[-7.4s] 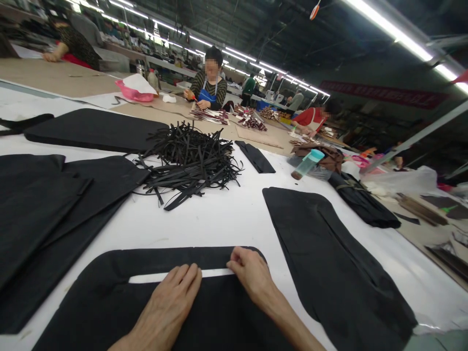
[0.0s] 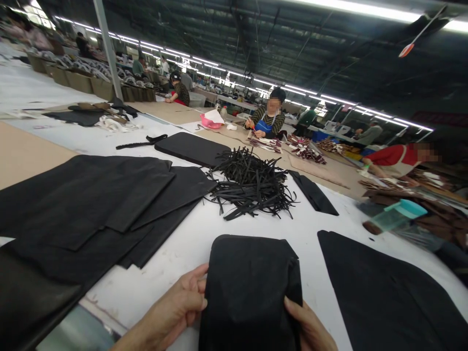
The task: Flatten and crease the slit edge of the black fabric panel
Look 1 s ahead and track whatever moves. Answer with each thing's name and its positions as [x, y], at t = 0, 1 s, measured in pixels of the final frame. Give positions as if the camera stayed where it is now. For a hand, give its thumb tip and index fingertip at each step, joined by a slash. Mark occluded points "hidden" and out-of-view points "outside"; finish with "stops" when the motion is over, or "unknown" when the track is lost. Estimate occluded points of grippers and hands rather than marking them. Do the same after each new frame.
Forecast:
left hand: [211, 310]/[223, 262] [227, 301]/[233, 263]
right hand: [287, 294]/[270, 282] [285, 290]/[272, 273]

